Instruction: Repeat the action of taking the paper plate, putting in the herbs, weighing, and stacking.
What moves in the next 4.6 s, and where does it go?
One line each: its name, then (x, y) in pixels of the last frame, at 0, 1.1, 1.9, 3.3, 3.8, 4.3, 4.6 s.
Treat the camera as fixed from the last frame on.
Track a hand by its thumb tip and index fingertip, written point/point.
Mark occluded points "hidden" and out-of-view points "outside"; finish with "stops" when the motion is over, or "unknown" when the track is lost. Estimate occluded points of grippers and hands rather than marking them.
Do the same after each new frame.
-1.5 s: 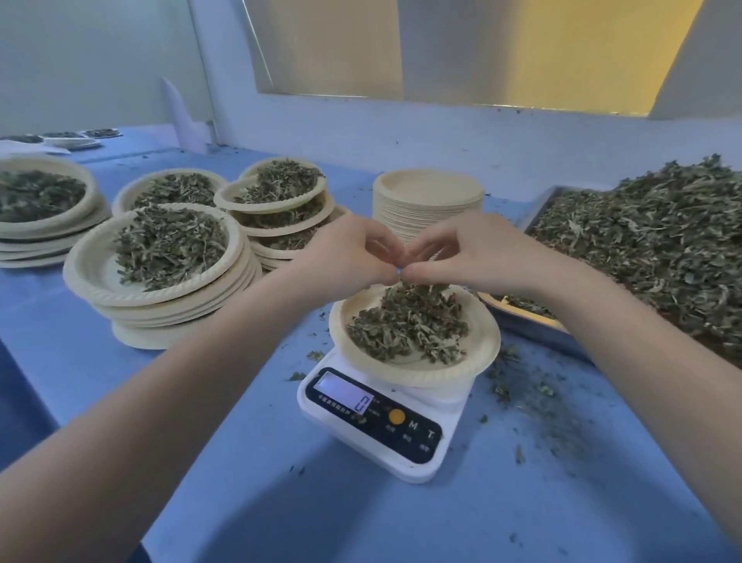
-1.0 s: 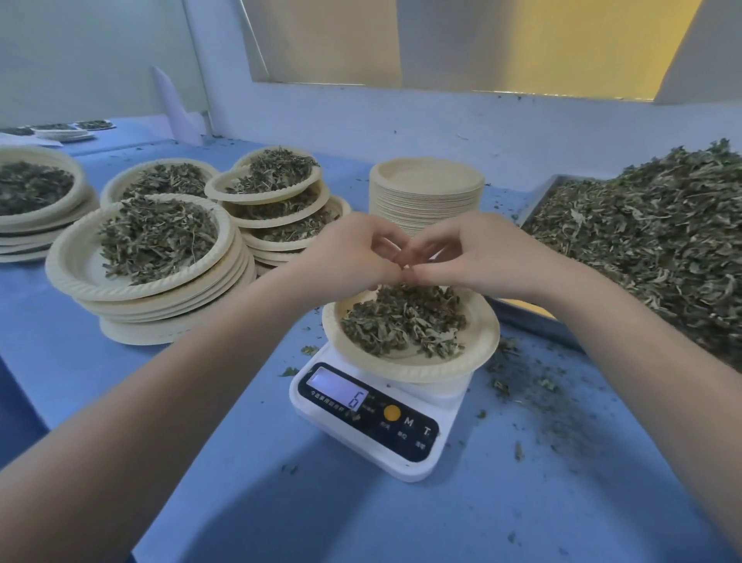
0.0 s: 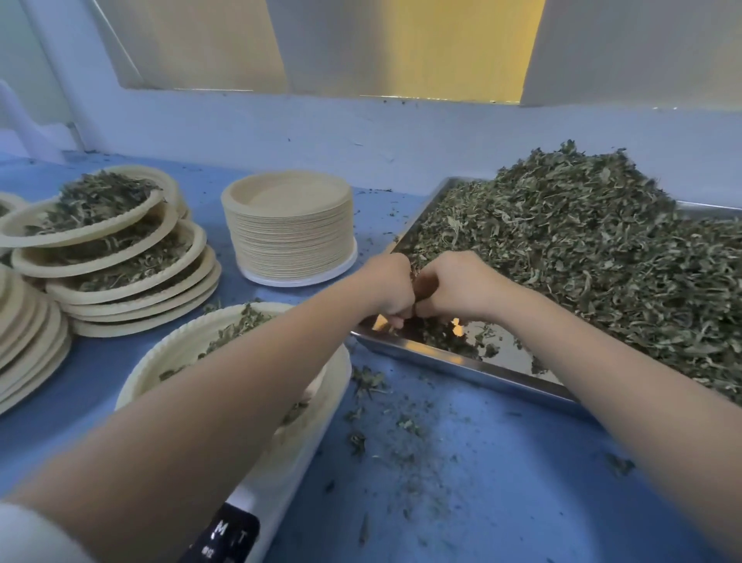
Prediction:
left hand: (404, 313)/(408, 314) (187, 300)/(211, 288) (210, 305)/(224, 295) (150, 324)/(171, 310) (157, 328)/(174, 311) (153, 326)/(171, 308) (151, 326)/(169, 309)
right hand: (410, 311)/(413, 308) (194, 293)/(205, 278) (227, 342)/(232, 308) (287, 231)/(288, 227) (165, 336)/(179, 334) (214, 363)/(201, 361) (164, 382)/(182, 337)

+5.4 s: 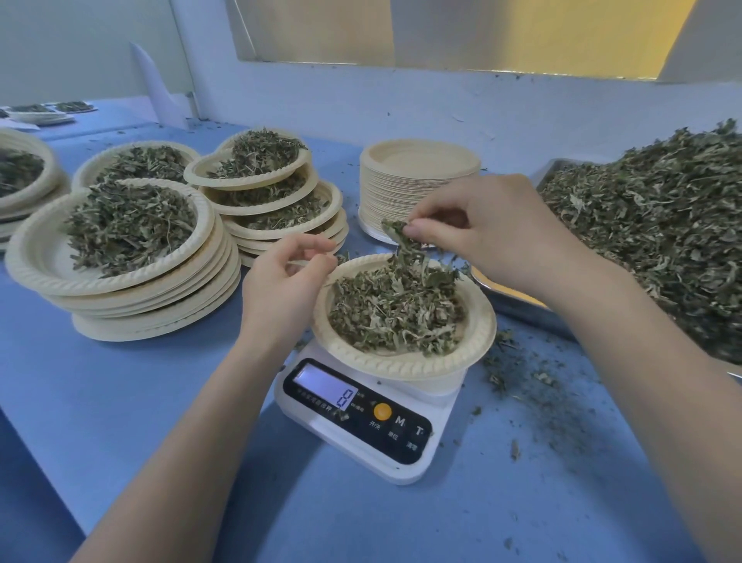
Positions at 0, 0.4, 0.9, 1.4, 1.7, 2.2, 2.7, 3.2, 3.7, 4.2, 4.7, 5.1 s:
paper plate: (403, 317) (403, 317) (403, 317) (403, 317) (384, 288) (100, 138) outside outside outside stops
left hand: (335, 253)/(342, 244) (330, 253)/(339, 243) (341, 258)/(346, 248) (327, 266)/(345, 284) (296, 256)/(327, 259) outside/(11, 165) outside outside outside (220, 42)/(233, 50) (392, 149)/(384, 140) (366, 155)/(377, 150)
right hand: (401, 224)/(402, 228) (409, 221)/(407, 225) (508, 257)/(499, 242) (484, 389)/(416, 258) unknown

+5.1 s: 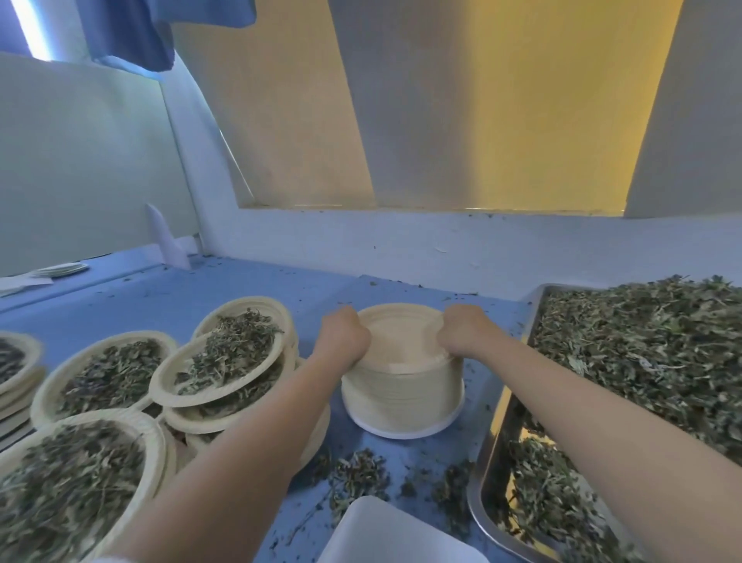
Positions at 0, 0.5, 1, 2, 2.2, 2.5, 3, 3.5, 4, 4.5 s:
paper plate: (401, 337) (403, 313) (393, 503) outside outside stops
handful of dried herbs: hidden hidden hidden hidden hidden hidden hidden hidden (600, 451) (589, 463)
left hand: (344, 333)/(353, 333) (325, 298)/(336, 286) (292, 483)/(297, 479) (322, 503)/(300, 451) (334, 503)/(314, 444) (354, 504)/(338, 435) (575, 466)/(565, 420) (574, 464)/(556, 348) (581, 480)/(579, 404) (581, 495)/(577, 450)
right hand: (453, 331)/(451, 331) (474, 298)/(472, 297) (456, 475)/(481, 502) (372, 516)/(388, 460) (358, 530)/(372, 476) outside/(360, 503) (593, 511)/(581, 431) (607, 426)/(571, 383) (643, 470)/(577, 404) (586, 511)/(563, 440)

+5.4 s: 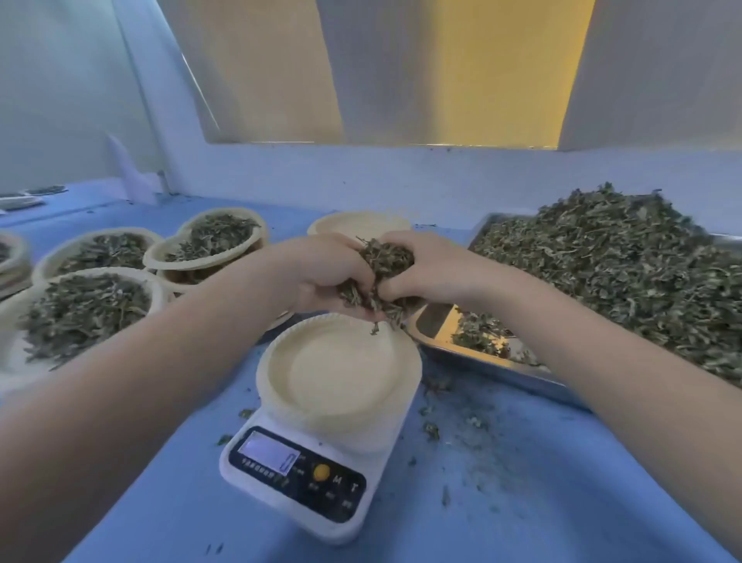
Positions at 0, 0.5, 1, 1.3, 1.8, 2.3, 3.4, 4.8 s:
paper plate: (337, 371) (337, 371) (337, 371) (337, 371) (337, 371) (337, 371) (337, 371) (327, 339)
handful of dried herbs: (381, 279) (343, 361) (343, 361) (343, 361) (343, 361) (343, 361) (343, 361) (321, 330)
small clump of dried herbs: hidden hidden hidden hidden (334, 328) (334, 293) (479, 277) hidden
left hand: (367, 297)/(392, 285) (308, 310)/(322, 277) (312, 315)/(331, 308) (319, 306)/(330, 299) (297, 302)/(316, 286) (310, 278)/(323, 277) (455, 274)/(479, 272) (267, 314)/(290, 302)
right hand: (376, 290)/(371, 256) (344, 325)/(324, 284) (331, 318)/(321, 307) (337, 317)/(326, 308) (316, 337)/(312, 321) (326, 286)/(323, 288) (476, 264)/(468, 259) (383, 392)/(334, 286)

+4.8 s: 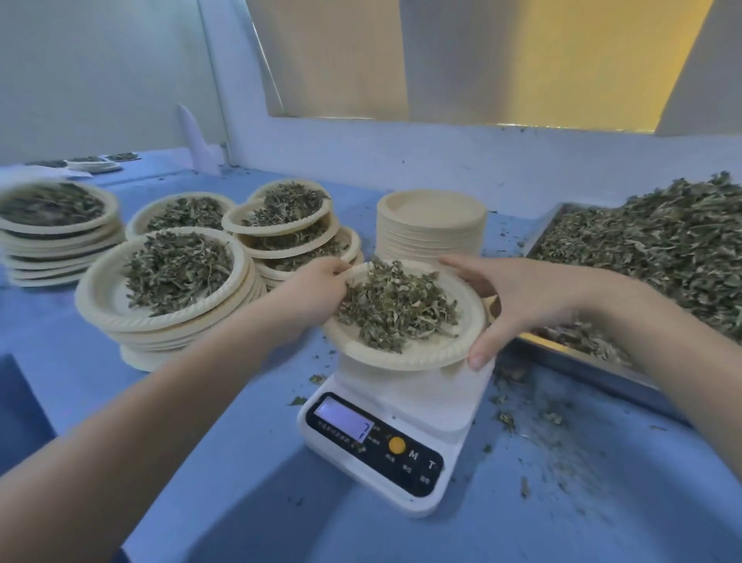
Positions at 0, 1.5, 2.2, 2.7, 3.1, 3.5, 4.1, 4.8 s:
paper plate: (403, 315) (169, 214) stops
paper plate: (431, 209) (431, 209) (434, 213) (442, 157) (430, 267) (417, 350) (413, 344) (413, 344)
handful of dried herbs: (395, 305) (165, 213) stops
left hand: (342, 285)/(362, 276) (150, 154)/(154, 136) (391, 215)/(389, 212) (386, 157)/(392, 159) (357, 261)/(364, 228) (357, 327)/(353, 310) (333, 310)/(333, 306) (397, 292)/(387, 255)
right hand: (470, 373)/(418, 261) (249, 162)/(224, 152) (476, 210)/(485, 229) (498, 169)/(507, 154) (489, 268)/(494, 277) (466, 327)/(484, 324) (444, 294)/(445, 283) (440, 316)/(443, 272)

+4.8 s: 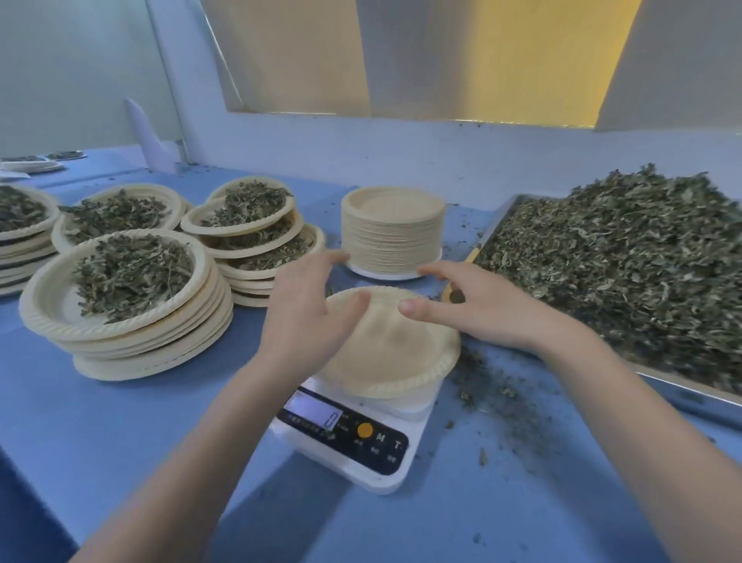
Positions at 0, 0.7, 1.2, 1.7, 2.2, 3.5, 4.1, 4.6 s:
paper plate: (383, 341) (383, 341) (383, 341) (383, 341) (383, 341) (383, 341) (375, 322) (185, 162)
handful of dried herbs: hidden hidden (525, 286) (534, 297) (535, 221) (375, 330) (367, 309) (166, 151)
left hand: (361, 284)/(350, 250) (528, 321)/(509, 265) (519, 297)/(507, 256) (517, 316)/(522, 303) (514, 249)/(525, 232) (367, 277)/(377, 268) (308, 291)/(326, 290) (111, 157)/(123, 163)
right hand: (400, 305)/(405, 264) (537, 255)/(511, 226) (545, 269)/(510, 268) (542, 323)/(525, 303) (530, 254)/(521, 226) (368, 287)/(362, 280) (431, 377)/(386, 256) (264, 180)/(244, 149)

